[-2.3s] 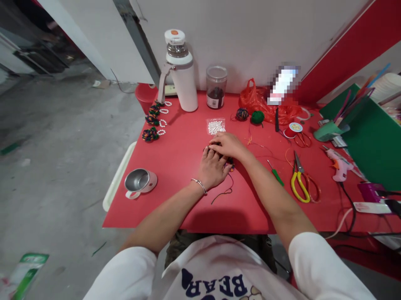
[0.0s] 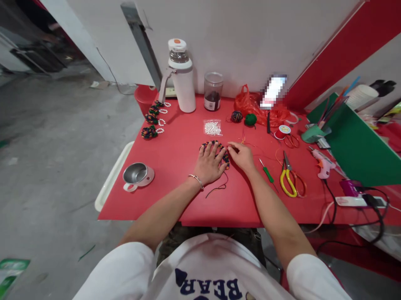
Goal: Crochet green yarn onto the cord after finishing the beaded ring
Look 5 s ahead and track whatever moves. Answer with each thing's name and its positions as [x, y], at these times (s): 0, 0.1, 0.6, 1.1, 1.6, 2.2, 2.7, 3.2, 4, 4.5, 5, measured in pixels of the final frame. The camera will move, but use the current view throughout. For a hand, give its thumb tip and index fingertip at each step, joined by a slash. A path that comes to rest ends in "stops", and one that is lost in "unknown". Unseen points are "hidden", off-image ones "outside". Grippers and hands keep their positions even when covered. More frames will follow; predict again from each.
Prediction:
dark multicolored beaded ring: [216, 151] [218, 151] [218, 151] [218, 151] [218, 152] [219, 152] [218, 152] [218, 152] [219, 150] [214, 145] [207, 147]
left hand: [227, 163]/[225, 149] [227, 163]/[224, 148] [227, 163]/[226, 150] [227, 163]/[226, 149] [228, 164]/[226, 148] [221, 163]/[220, 144] [218, 158]/[221, 145] [215, 158]/[219, 160] [220, 157]/[220, 160] [219, 157]/[221, 151] [219, 158]/[221, 147]
right hand: [229, 146]/[226, 142] [226, 148]/[224, 144] [226, 143]/[226, 147] [229, 152]/[227, 151] [230, 154]/[225, 154] [227, 156]/[218, 158] [226, 159]/[219, 160] [225, 156]/[222, 157] [224, 154]/[222, 150] [221, 151]/[214, 138] [210, 145]/[203, 143]

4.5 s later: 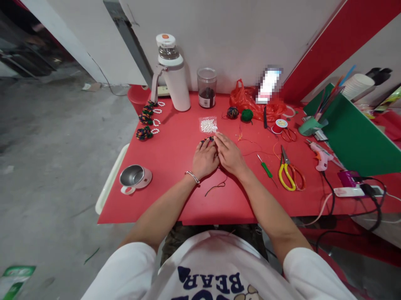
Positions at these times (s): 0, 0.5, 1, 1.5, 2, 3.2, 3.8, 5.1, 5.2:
dark multicolored beaded ring: [211, 143] [203, 146] [205, 152] [204, 151] [203, 153] [203, 151] [205, 149] [211, 148] [211, 148]
left hand: [216, 155]/[218, 149] [216, 156]/[218, 145] [209, 163]/[213, 161] [207, 165]/[209, 159] [203, 161]/[203, 151] [200, 155]/[204, 151] [202, 152]/[204, 148] [205, 157]/[211, 158] [205, 158]/[211, 157]
right hand: [217, 149]/[210, 136] [206, 143]/[199, 141] [204, 146]/[199, 143] [202, 151]/[200, 143] [202, 152]/[199, 142] [201, 153]/[199, 142] [204, 154]/[205, 138] [220, 155]/[213, 155] [220, 155]/[213, 156]

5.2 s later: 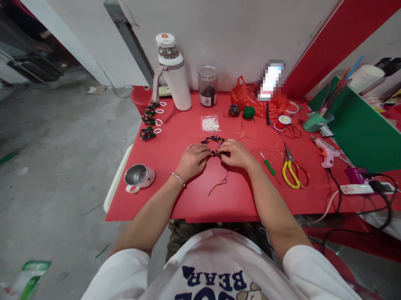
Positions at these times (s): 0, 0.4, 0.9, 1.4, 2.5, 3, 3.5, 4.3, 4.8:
left hand: [207, 156]/[214, 155] [209, 158]/[216, 156] [214, 161]/[220, 156] [216, 163]/[221, 156] [208, 152]/[212, 147] [210, 154]/[211, 145] [209, 153]/[210, 152] [210, 155]/[216, 153] [209, 156]/[213, 152]
right hand: [223, 153]/[215, 154] [224, 152]/[216, 155] [225, 144]/[217, 142] [224, 142]/[222, 146] [219, 150]/[216, 150] [217, 151]/[213, 153] [217, 155]/[213, 156] [215, 156]/[211, 156] [213, 155]/[213, 156]

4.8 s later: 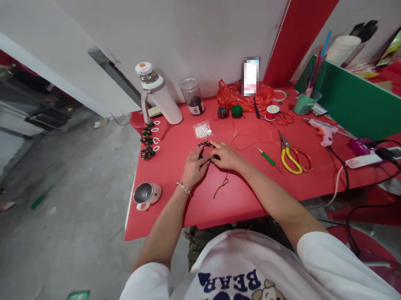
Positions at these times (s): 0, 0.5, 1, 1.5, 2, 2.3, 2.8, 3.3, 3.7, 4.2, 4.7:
dark multicolored beaded ring: [207, 151] [209, 152] [209, 153] [209, 153] [210, 152] [206, 149] [194, 148] [183, 152] stops
left hand: [207, 160]/[211, 156] [194, 153]/[198, 149] [205, 155]/[207, 144] [206, 157]/[207, 143] [209, 156]/[208, 143] [204, 154]/[200, 143] [206, 155]/[200, 144] [226, 164]/[225, 158] [233, 169]/[232, 166] [229, 164]/[230, 165] [224, 164]/[225, 161]
right hand: [211, 158]/[212, 160] [217, 141]/[210, 138] [215, 152]/[207, 144] [212, 154]/[207, 144] [214, 153]/[207, 144] [219, 144]/[212, 138] [220, 144]/[212, 142] [221, 143]/[213, 141] [220, 144]/[213, 141] [217, 144]/[212, 142] [215, 149]/[209, 144]

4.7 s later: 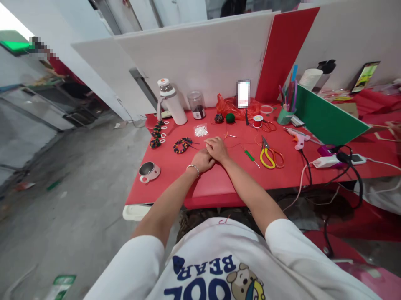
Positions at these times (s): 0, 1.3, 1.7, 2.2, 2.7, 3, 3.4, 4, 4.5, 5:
green yarn ball: [230, 118] [230, 118] [230, 118] [230, 118] [230, 118] [228, 118] [225, 113] [215, 119] [202, 128] [204, 137]
left hand: [213, 158]/[214, 157] [210, 155]/[214, 156] [205, 146]/[209, 144] [209, 132]/[205, 131] [214, 127]/[210, 108] [216, 123]/[217, 112] [222, 105]/[222, 108] [216, 109]/[215, 117] [197, 120]/[204, 122] [201, 130]/[205, 133]
right hand: [207, 144]/[203, 141] [195, 164]/[198, 164] [213, 145]/[216, 146] [223, 136]/[220, 135] [229, 121]/[231, 103] [225, 122]/[226, 113] [222, 116]/[221, 110] [213, 129]/[217, 128] [223, 125]/[227, 129] [243, 110]/[236, 123]

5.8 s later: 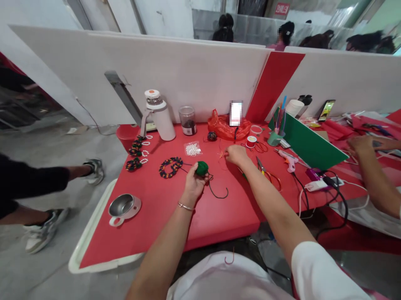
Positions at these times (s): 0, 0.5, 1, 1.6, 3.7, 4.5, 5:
green yarn ball: [202, 169] [204, 163] [215, 155] [230, 154] [222, 152] [234, 147] [212, 159]
orange thread scrap: [221, 155] [221, 142] hidden hidden hidden hidden hidden
left hand: [199, 162]/[201, 164] [200, 156]/[204, 161] [206, 159]/[210, 166] [213, 178]/[215, 181] [205, 166]/[202, 163] [199, 165]/[197, 168] unknown
right hand: [227, 158]/[224, 156] [215, 141]/[215, 142] [215, 153]/[213, 148] [230, 144]/[231, 146] [223, 149]/[221, 145] [238, 142]/[239, 142] [212, 156]/[210, 151]

